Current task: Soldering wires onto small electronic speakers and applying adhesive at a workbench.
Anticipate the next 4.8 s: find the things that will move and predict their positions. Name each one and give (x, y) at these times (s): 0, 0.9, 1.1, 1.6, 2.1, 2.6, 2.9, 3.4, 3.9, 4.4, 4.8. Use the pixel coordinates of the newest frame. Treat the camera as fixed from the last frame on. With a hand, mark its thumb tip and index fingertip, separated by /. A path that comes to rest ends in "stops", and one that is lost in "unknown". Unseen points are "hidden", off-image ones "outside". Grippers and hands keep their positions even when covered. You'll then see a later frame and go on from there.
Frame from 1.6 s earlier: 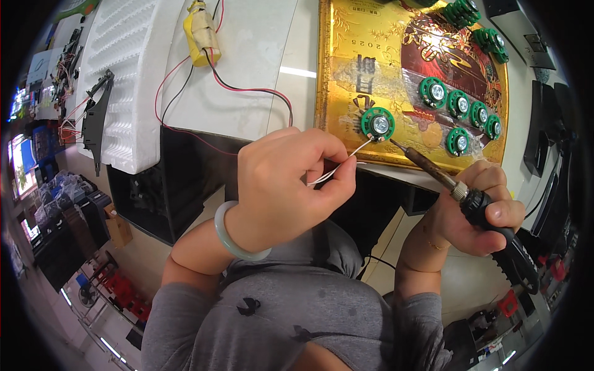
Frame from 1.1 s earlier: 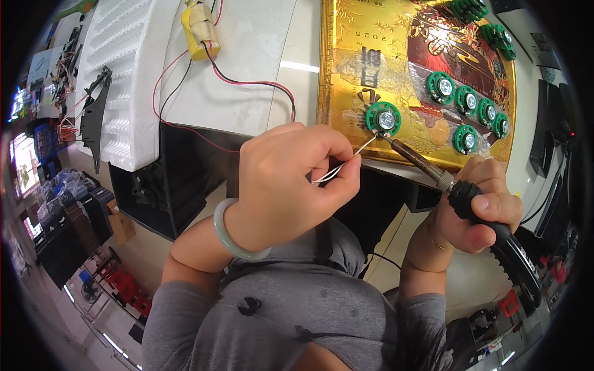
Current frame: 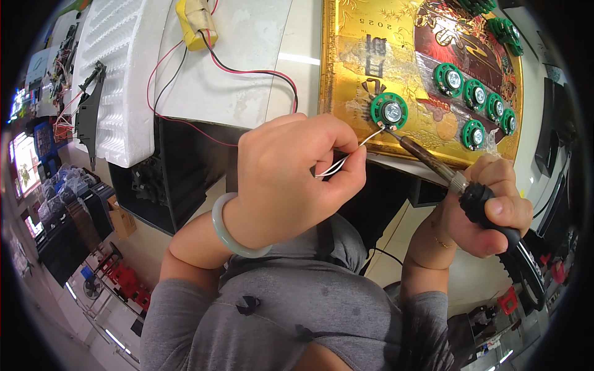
black-handled soldering iron: (475, 199) (493, 202) (496, 205) (491, 205) (480, 199) (480, 201) (473, 195) (477, 199) stops
small circuit board with white wires and black connector: (327, 173) (366, 137) (360, 145) (349, 171) stops
left hand: (344, 151)/(340, 152) (345, 168)/(349, 156) (337, 164)/(338, 152) (356, 157)/(351, 162) (358, 159)/(352, 164) (357, 158)/(357, 162) (356, 157)/(355, 161) (357, 158)/(356, 162) (358, 158)/(356, 161) (357, 154)/(360, 160) (362, 161)/(358, 159)
right hand: (492, 271)/(492, 206) (509, 273)/(507, 208) (511, 265)/(506, 207) (506, 259)/(500, 207) (496, 257)/(490, 201) (496, 258)/(490, 205) (493, 257)/(488, 205) (494, 261)/(491, 210) (493, 254)/(488, 207) (492, 259)/(489, 210) (493, 258)/(490, 211)

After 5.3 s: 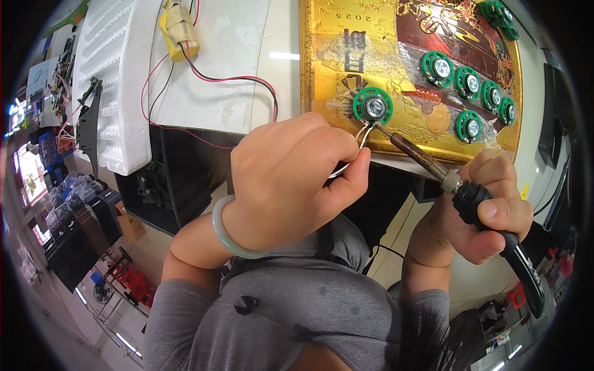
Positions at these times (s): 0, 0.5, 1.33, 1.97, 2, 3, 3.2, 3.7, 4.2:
small circuit board with white wires and black connector: (336, 173) (335, 173) (311, 171) (301, 157) (297, 158) (387, 122) (328, 175) (296, 206) (341, 192)
yellow taped power test plug: (178, 31) (178, 31) (178, 31) (178, 31) (178, 31) (178, 31) (178, 31) (236, 157) (384, 256)
left hand: (346, 153)/(346, 157) (345, 150)/(345, 156) (336, 149)/(322, 155) (314, 153)/(312, 122) (312, 154)/(311, 120) (320, 200)/(332, 196) (322, 195)/(332, 193) (303, 219)/(331, 186) (311, 201)/(356, 191)
right hand: (489, 264)/(487, 211) (501, 263)/(494, 214) (554, 272)/(550, 236) unknown

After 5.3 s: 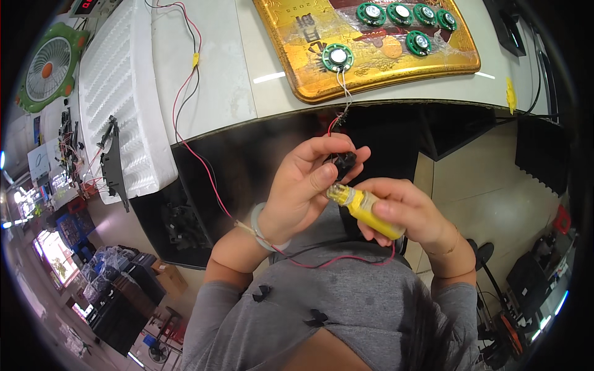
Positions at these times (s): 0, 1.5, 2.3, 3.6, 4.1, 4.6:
small circuit board with white wires and black connector: (338, 139) (333, 135) (333, 132) (337, 137) (361, 120) (369, 124)
yellow taped power test plug: (369, 211) (363, 205) (362, 203) (211, 57) (185, 16) (185, 16)
left hand: (331, 168)/(341, 141) (336, 138)/(326, 124) (339, 141)/(327, 128) (322, 158)/(322, 143) (337, 147)/(334, 142) (355, 140)/(349, 111)
right hand: (373, 205)/(352, 200) (369, 206)/(345, 192) (368, 204)/(341, 191) (196, 54)/(215, 45) outside unknown

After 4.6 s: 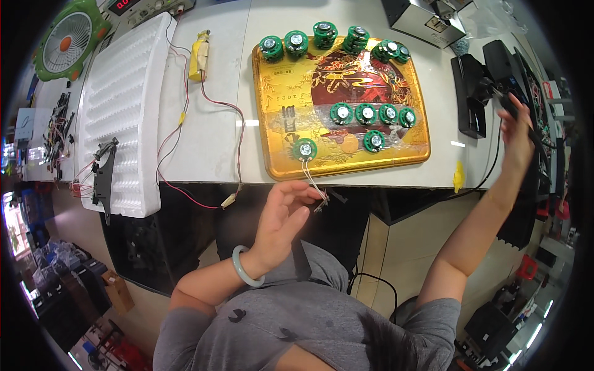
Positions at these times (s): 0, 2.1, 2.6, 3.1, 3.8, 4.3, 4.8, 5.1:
black-handled soldering iron: (506, 102) (362, 181) (358, 184) (361, 186) (358, 186) (357, 183) (355, 184) (360, 185)
small circuit board with white wires and black connector: (321, 200) (283, 206) (280, 206) (281, 206) (277, 208) stops
left hand: (307, 212)/(307, 189) (299, 190)/(297, 190) (301, 191)/(294, 192) (301, 191)/(294, 192) (294, 197)/(289, 197) (294, 197)/(289, 200) (291, 197)/(284, 201) (291, 198)/(284, 202)
right hand: (523, 110)/(513, 100) (392, 220)/(391, 183) (385, 233)/(382, 190) (388, 236)/(384, 192) (385, 234)/(382, 191) (386, 233)/(380, 189) (385, 233)/(379, 189) (388, 227)/(387, 189)

